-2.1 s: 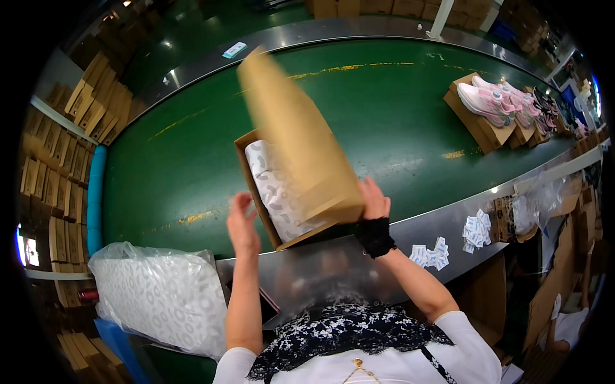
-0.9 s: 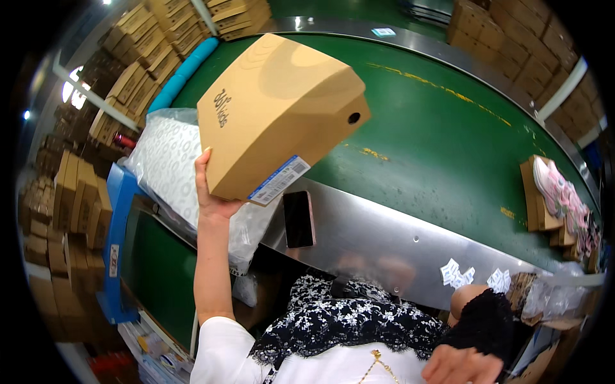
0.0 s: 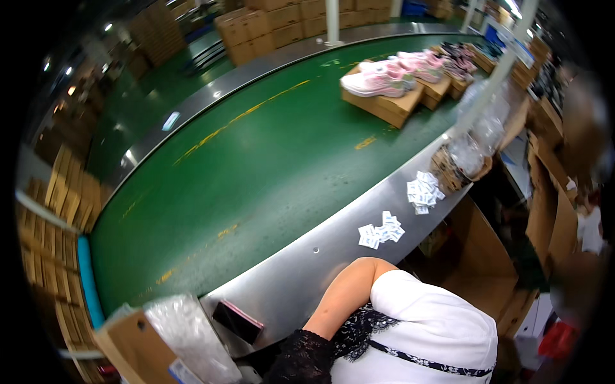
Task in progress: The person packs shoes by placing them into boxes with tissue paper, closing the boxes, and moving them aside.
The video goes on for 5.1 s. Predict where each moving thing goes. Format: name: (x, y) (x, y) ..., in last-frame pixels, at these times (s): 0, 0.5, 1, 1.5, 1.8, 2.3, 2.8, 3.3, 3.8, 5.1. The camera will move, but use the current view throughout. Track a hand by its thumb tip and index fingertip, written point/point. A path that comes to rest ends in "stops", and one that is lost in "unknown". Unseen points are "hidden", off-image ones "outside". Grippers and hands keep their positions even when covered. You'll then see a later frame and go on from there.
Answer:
brown cardboard shoebox: (386, 101) (386, 101) (380, 101) (366, 125) (348, 131) (348, 131) (348, 131) (353, 130) (304, 168) (271, 192)
pink and white sneaker: (373, 84) (373, 84) (373, 84) (338, 101) (325, 107) (286, 190) (283, 264) (302, 299) stops
pink and white sneaker: (386, 71) (386, 71) (386, 71) (370, 97) (360, 99) (337, 182) (291, 233) (310, 260) (301, 268) (301, 268)
patterned white tissue paper sheet: (187, 336) (187, 336) (187, 336) (187, 336) (187, 336) (187, 336) (187, 336) (187, 336) (187, 336) (170, 347)
left hand: (163, 382)/(164, 369) (170, 346)/(173, 340) (188, 297)/(191, 296) (213, 289)/(216, 284) (220, 303)/(223, 298) (246, 245)/(237, 238) (261, 241)/(252, 229) (297, 258)/(290, 257) (293, 241)/(281, 234) (182, 353)/(186, 359)
right hand: outside (279, 257)/(277, 258) (398, 116)/(406, 123) (336, 156)/(339, 162) (346, 128)/(349, 107) (315, 187)/(328, 174) (304, 261)/(291, 243) (328, 172)/(330, 157) (357, 180)/(362, 172) (319, 211)/(315, 195)

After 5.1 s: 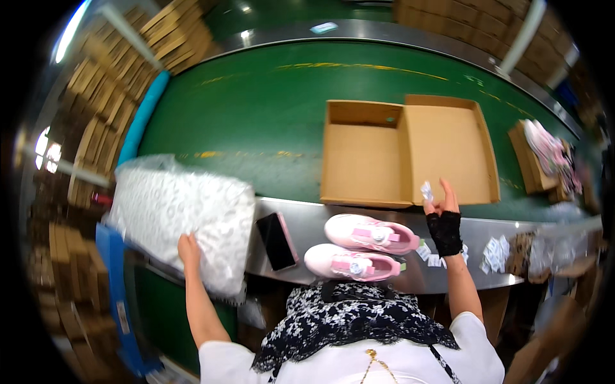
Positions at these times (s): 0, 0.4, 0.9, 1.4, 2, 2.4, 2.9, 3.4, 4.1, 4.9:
pink and white sneaker: (353, 263) (353, 263) (353, 263) (353, 263) (353, 263) (347, 270) (375, 143) hidden hidden hidden
pink and white sneaker: (371, 234) (371, 234) (371, 234) (371, 234) (371, 234) (371, 234) (371, 234) (371, 234) (365, 231) (353, 149)
patterned white tissue paper sheet: (183, 221) (170, 192) (328, 133) (344, 140) (425, 152) (412, 154) (369, 140) (389, 146) stops
small white desiccant packet: (427, 191) (373, 174) hidden hidden hidden hidden hidden hidden hidden hidden
left hand: (190, 233)/(188, 241) (132, 211)/(141, 211) (368, 115)/(381, 127) (411, 149)/(401, 128) (292, 160)/(286, 165) (303, 157)/(303, 166) (259, 137)/(259, 148) (359, 174)/(356, 152) (348, 243)/(347, 209) (355, 155)/(356, 162)
right hand: (431, 206)/(438, 190) (379, 233)/(374, 209) (415, 180)/(399, 156) (462, 165)/(462, 157) (523, 208)/(522, 203) (372, 289)/(373, 284) (377, 159)/(384, 157) (414, 195)/(421, 185) (387, 244)/(383, 227) (389, 218)/(388, 214)

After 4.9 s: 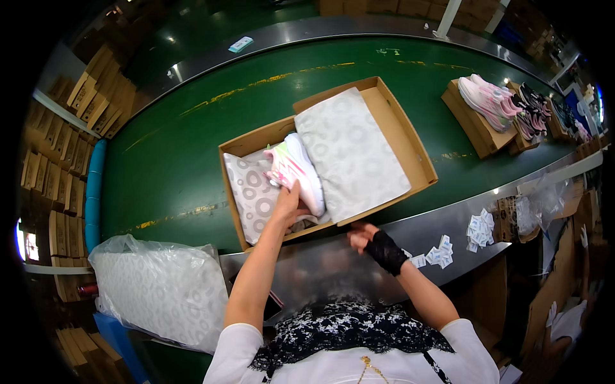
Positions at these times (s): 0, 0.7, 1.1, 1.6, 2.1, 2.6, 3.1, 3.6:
brown cardboard shoebox: (322, 163) (290, 174) (271, 189) (156, 320) hidden hidden hidden hidden
small white desiccant packet: (406, 256) (406, 256) (406, 256) (406, 256) (406, 256) (374, 265) (342, 272) (313, 277)
left hand: (300, 181)/(304, 185) (253, 206)/(260, 204) (206, 220)/(235, 208) (156, 365)/(157, 343) (167, 339)/(170, 329) (320, 273)/(318, 257) (307, 274)/(308, 276) (308, 272)/(314, 275)
right hand: (352, 236)/(350, 230) (353, 207)/(333, 189) (360, 171)/(359, 139) (357, 245)/(354, 224) (364, 260)/(362, 247) (386, 253)/(387, 250) (432, 185)/(438, 183) (470, 143)/(465, 152)

